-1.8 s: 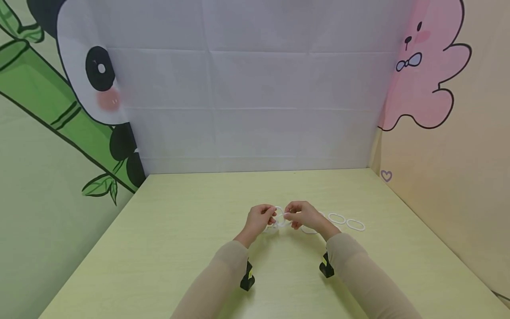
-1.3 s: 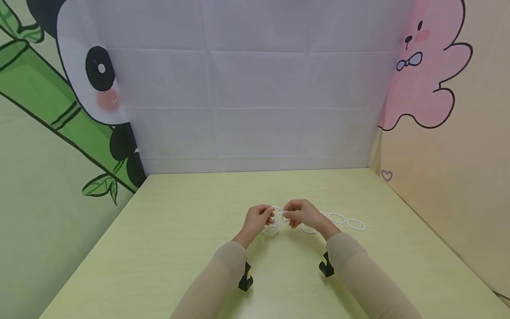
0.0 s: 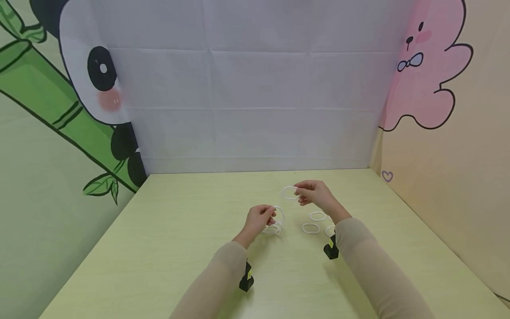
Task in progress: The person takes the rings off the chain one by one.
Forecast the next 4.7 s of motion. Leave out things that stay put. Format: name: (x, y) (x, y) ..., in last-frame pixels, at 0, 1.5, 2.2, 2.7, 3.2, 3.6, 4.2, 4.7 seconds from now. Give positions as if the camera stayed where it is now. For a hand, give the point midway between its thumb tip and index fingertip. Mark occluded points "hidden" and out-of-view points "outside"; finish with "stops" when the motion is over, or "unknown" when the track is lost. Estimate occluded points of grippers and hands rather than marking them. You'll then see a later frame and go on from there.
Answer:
white plastic ring: (289, 193) (297, 195) (299, 201) (299, 206) (299, 209) (300, 213) stops
right hand: (288, 189) (296, 194) (296, 199) (297, 203) (297, 207) (297, 209) (296, 213) (300, 212)

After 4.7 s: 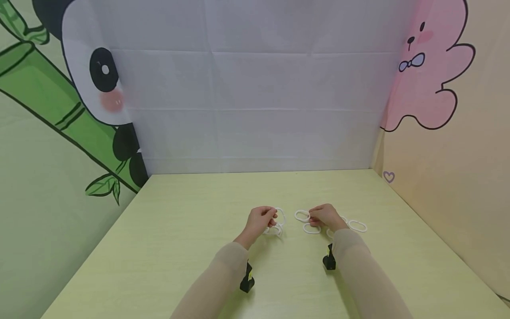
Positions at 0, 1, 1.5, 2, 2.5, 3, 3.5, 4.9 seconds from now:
right hand: (301, 213) (303, 211) (302, 203) (298, 196) (293, 193) (286, 193) (279, 197) (274, 207)

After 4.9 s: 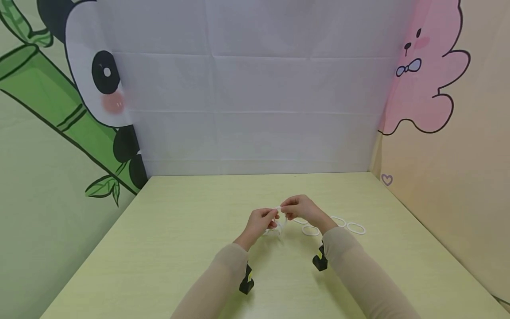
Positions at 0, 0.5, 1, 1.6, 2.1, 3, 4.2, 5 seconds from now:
white plastic ring: (280, 214) (279, 210) (280, 206) (282, 204) (284, 202) (280, 203) stops
right hand: (274, 208) (275, 205) (275, 201) (278, 198) (282, 198) (280, 203) (278, 208) (278, 207)

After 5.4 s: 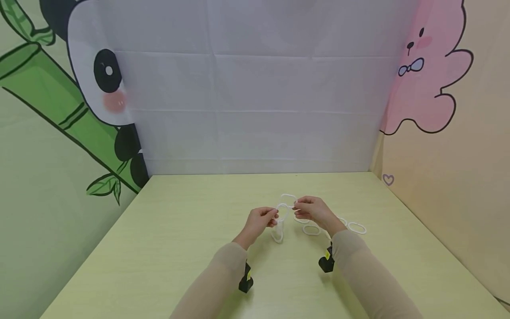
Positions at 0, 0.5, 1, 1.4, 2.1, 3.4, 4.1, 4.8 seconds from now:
white plastic ring: (288, 200) (296, 205) (303, 210) (306, 217) (309, 229) (311, 243) stops
right hand: (287, 204) (297, 208) (303, 213) (306, 217) (308, 228) (310, 239) (310, 240) (308, 233)

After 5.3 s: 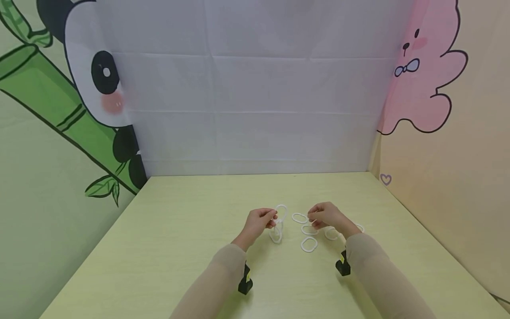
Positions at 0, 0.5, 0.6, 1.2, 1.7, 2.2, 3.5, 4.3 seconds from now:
right hand: (301, 215) (295, 207) (294, 206) (283, 203) (278, 205) (277, 207) (284, 205) (283, 209)

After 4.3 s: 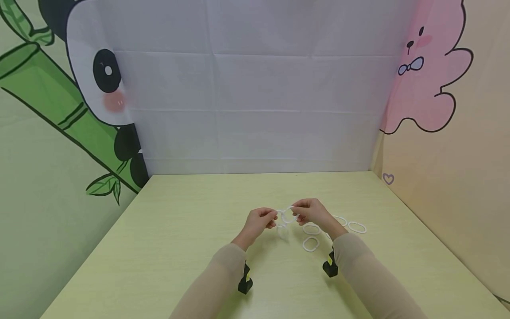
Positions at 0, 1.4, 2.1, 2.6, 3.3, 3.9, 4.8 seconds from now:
white plastic ring: (290, 214) (289, 219) (289, 219) (289, 219) (288, 220) (291, 222) (293, 233)
right hand: (284, 208) (280, 214) (280, 213) (280, 214) (281, 212) (287, 215) (289, 225)

